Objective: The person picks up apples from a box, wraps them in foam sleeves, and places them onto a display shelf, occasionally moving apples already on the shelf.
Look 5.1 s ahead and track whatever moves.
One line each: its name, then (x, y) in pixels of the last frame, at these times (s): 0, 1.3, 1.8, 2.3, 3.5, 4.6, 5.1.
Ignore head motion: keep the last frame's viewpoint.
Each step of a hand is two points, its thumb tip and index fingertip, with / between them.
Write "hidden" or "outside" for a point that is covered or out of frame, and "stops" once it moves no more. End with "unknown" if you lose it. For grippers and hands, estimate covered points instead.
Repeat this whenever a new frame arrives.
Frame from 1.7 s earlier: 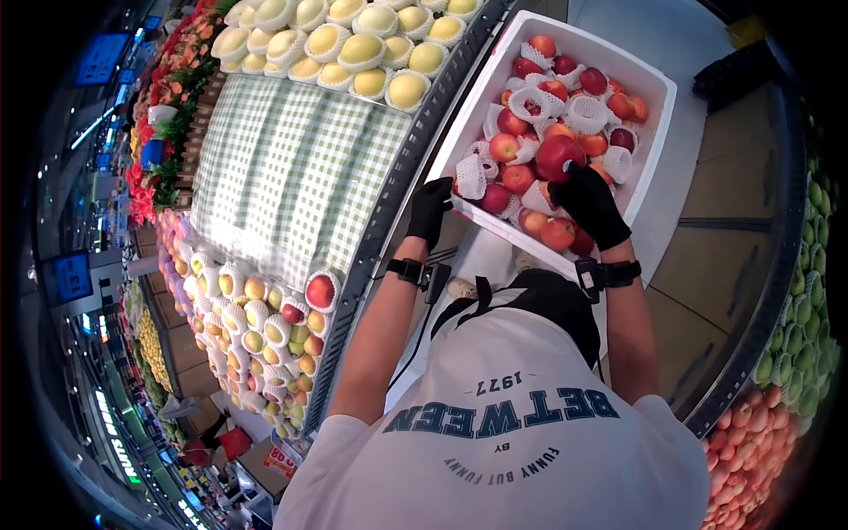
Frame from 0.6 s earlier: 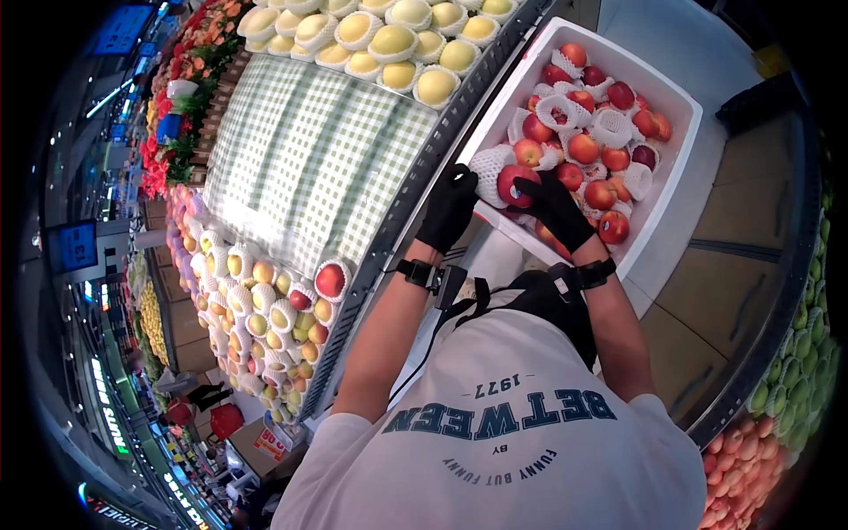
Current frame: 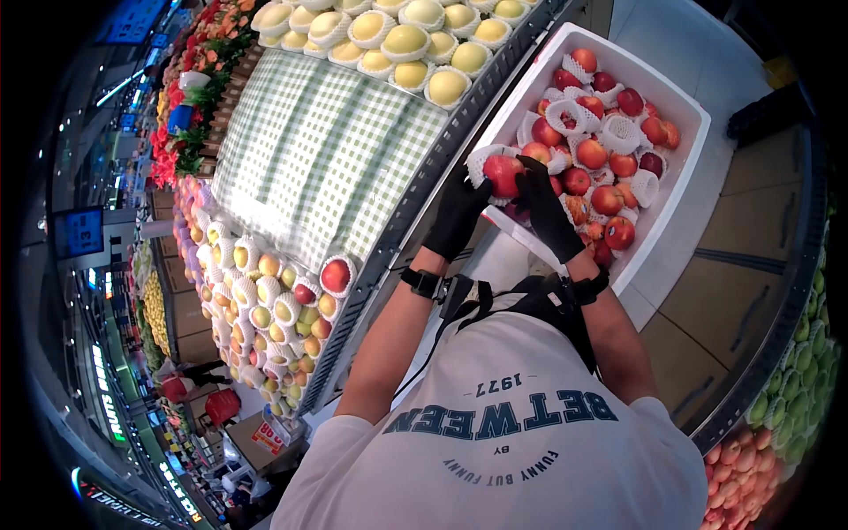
red apple: (502, 175) (371, 235) (342, 262) (341, 237) (346, 246) (352, 243) (353, 243)
white foam net sleeve: (485, 167) (372, 237) (338, 263) (341, 240) (348, 248) (354, 245) (354, 244)
left hand: (490, 178)/(489, 161) (357, 239)/(370, 216) (328, 260)/(343, 240) (298, 281)/(306, 274) (325, 281)/(317, 268) (306, 295)/(305, 284) (294, 292)/(298, 286)
right hand: (512, 183)/(518, 162) (388, 220)/(387, 203) (355, 284)/(333, 235) (352, 250)/(329, 220) (355, 259)/(337, 225) (359, 254)/(341, 222) (373, 212)/(388, 212)

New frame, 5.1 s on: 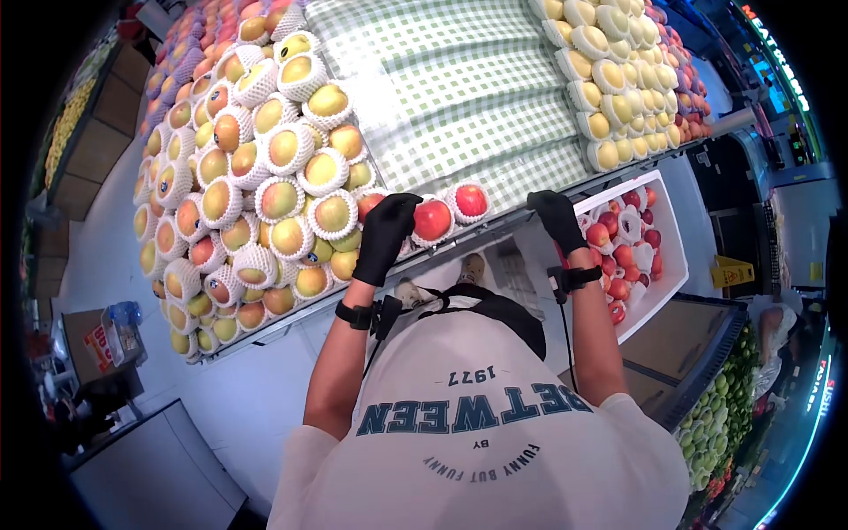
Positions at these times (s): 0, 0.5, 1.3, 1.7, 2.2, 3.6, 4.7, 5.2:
red apple with sticker: (598, 235) (598, 235) (598, 235) (598, 235) (600, 232) (627, 247) (615, 246) (610, 248)
white foam net sleeve: (629, 224) (629, 224) (629, 224) (629, 224) (629, 224) (629, 224) (629, 224) (605, 223)
left hand: (412, 206)/(420, 203) (477, 210)/(475, 220) (564, 245)/(560, 249) (573, 250)/(569, 252) (570, 254)/(566, 254) (637, 270)/(631, 245) (628, 260)/(618, 243) (623, 268)/(613, 239)
right hand: (532, 196)/(530, 203) (568, 264)/(568, 285) (603, 276)/(605, 275) (600, 238)/(611, 233) (596, 237)/(610, 235) (645, 269)/(651, 243) (642, 235)/(641, 231) (629, 234)/(632, 229)

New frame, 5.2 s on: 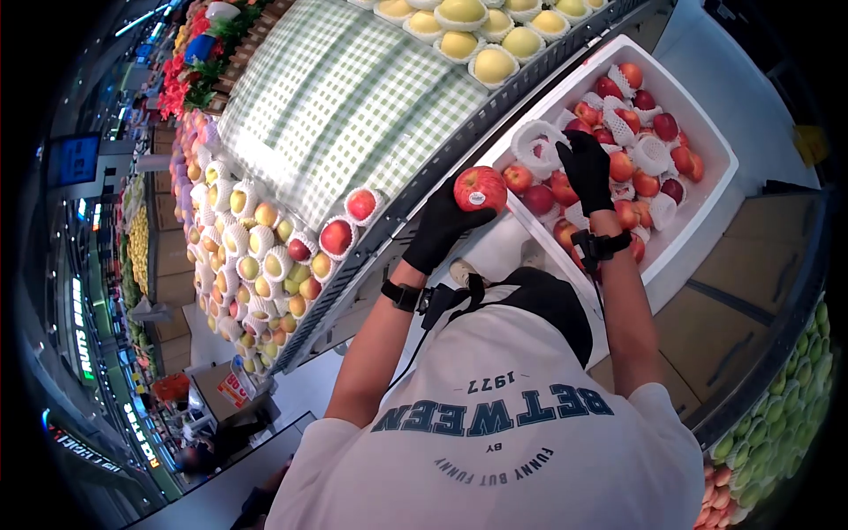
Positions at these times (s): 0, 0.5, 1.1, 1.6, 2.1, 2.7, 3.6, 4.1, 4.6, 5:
red apple: (360, 204) (360, 204) (360, 204) (360, 204) (360, 204) (360, 204) (366, 204) (384, 205) (356, 208) (358, 206)
white foam net sleeve: (362, 205) (362, 205) (362, 205) (362, 205) (362, 205) (362, 205) (370, 202) (387, 203) (358, 209) (358, 208)
red apple with sticker: (480, 191) (467, 184) (475, 185) (435, 188) (379, 202) (372, 199) (381, 179) (380, 182) (383, 178) (384, 176)
white foam net sleeve: (537, 143) (489, 161) (473, 170) (435, 184) (381, 202) (369, 200) (382, 181) (379, 185) (384, 179) (385, 177)
left hand: (493, 212)/(477, 177) (466, 187)/(474, 178) (472, 189)/(455, 172) (423, 192)/(426, 174) (358, 205)/(370, 184) (325, 228)/(338, 211) (343, 222)/(325, 196) (366, 215)/(351, 196) (317, 221)/(301, 203) (285, 237)/(283, 238)
right hand: (560, 144)/(565, 135) (496, 169)/(501, 156) (482, 192)/(487, 154) (439, 191)/(446, 157) (400, 228)/(373, 159) (378, 215)/(354, 179) (389, 186)/(364, 169) (385, 195)/(365, 167) (384, 194)/(377, 149) (402, 169)/(410, 170)

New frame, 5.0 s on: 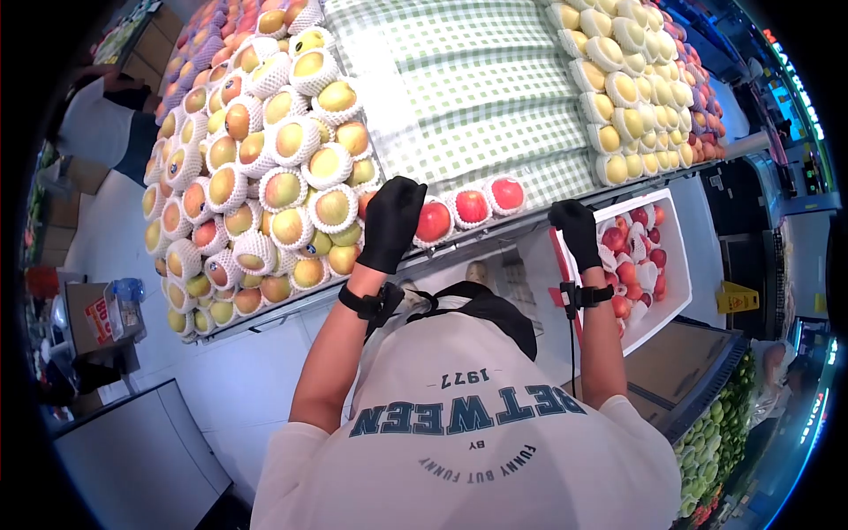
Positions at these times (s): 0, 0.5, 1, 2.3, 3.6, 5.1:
red-orange apple: (625, 272) (625, 272) (625, 272) (625, 272) (625, 272) (648, 276)
white foam net sleeve: (645, 274) (645, 274) (645, 274) (647, 272) (597, 272) (581, 259)
left hand: (423, 191)/(414, 190) (470, 204)/(470, 198) (548, 227)/(546, 224) (593, 279)/(589, 272) (584, 283)/(589, 270) (572, 273)/(573, 262)
right hand: (554, 207)/(551, 209) (579, 267)/(573, 272) (587, 310)/(584, 307) (634, 283)/(641, 279) (634, 304)/(632, 296) (639, 272)/(652, 274)

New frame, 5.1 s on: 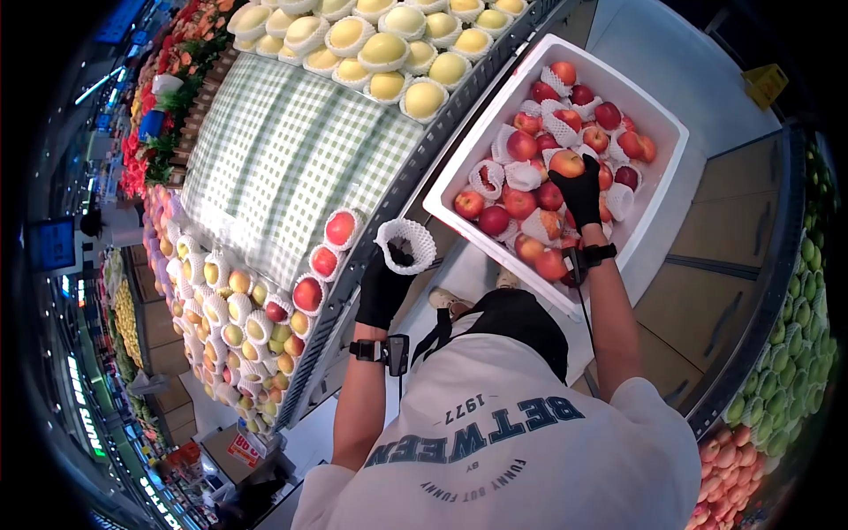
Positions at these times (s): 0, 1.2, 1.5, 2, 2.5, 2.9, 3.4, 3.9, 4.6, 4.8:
red-orange apple: (567, 164) (452, 220) (433, 223) (422, 234) (423, 244) (394, 246) (338, 267) (327, 276) (357, 182) (362, 193)
white foam net sleeve: (405, 246) (424, 218) (414, 218) (424, 238) (421, 240) (393, 245) (340, 268) (325, 278) (355, 187) (361, 199)
left hand: (413, 262)/(405, 252) (435, 228)/(434, 203) (409, 219)/(420, 203) (438, 260)/(429, 230) (424, 261)/(399, 224) (379, 257)/(380, 230) (314, 290)/(328, 254) (315, 303)/(310, 259) (292, 256)/(299, 247) (293, 258)/(300, 250)
right hand: (549, 171)/(579, 154) (453, 246)/(454, 192) (441, 242)/(440, 197) (453, 218)/(450, 219) (445, 229)/(444, 221) (408, 248)/(403, 223) (351, 296)/(331, 244) (335, 300)/(290, 271) (355, 191)/(330, 176) (364, 205)/(336, 189)

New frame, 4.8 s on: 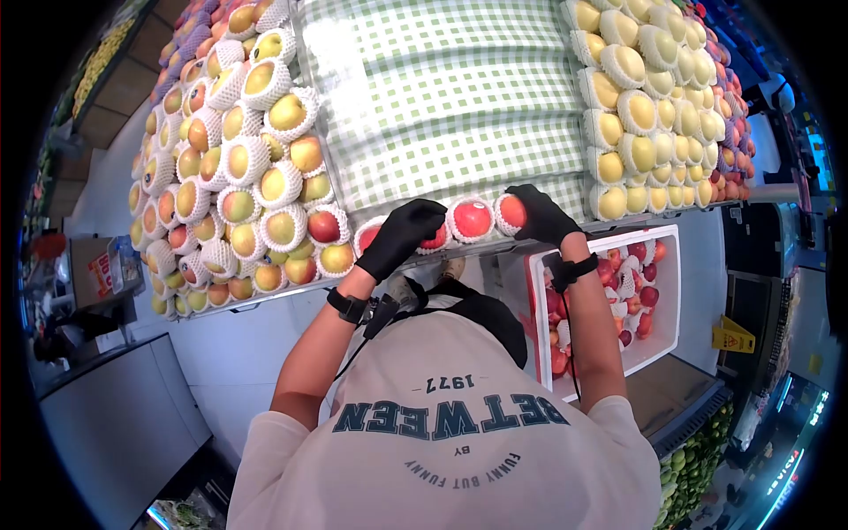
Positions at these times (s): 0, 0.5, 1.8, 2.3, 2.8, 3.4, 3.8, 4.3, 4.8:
white foam net sleeve: (613, 350) (613, 350) (613, 350) (613, 350) (613, 350) (613, 350) (613, 350) (633, 345) (592, 352)
left hand: (440, 221)/(443, 215) (438, 225)/(443, 219) (411, 294)/(417, 303) (462, 310)/(463, 317) (521, 330)/(517, 335) (548, 342)/(545, 335) (552, 347)/(548, 342) (546, 352)/(542, 347) (580, 355)/(578, 350)
right hand: (518, 230)/(510, 191) (517, 225)/(520, 182) (541, 311)/(535, 315) (556, 329)/(553, 329) (572, 351)/(575, 342) (571, 359)/(570, 355) (600, 358)/(601, 354) (623, 351)/(623, 347) (572, 383)/(574, 374)

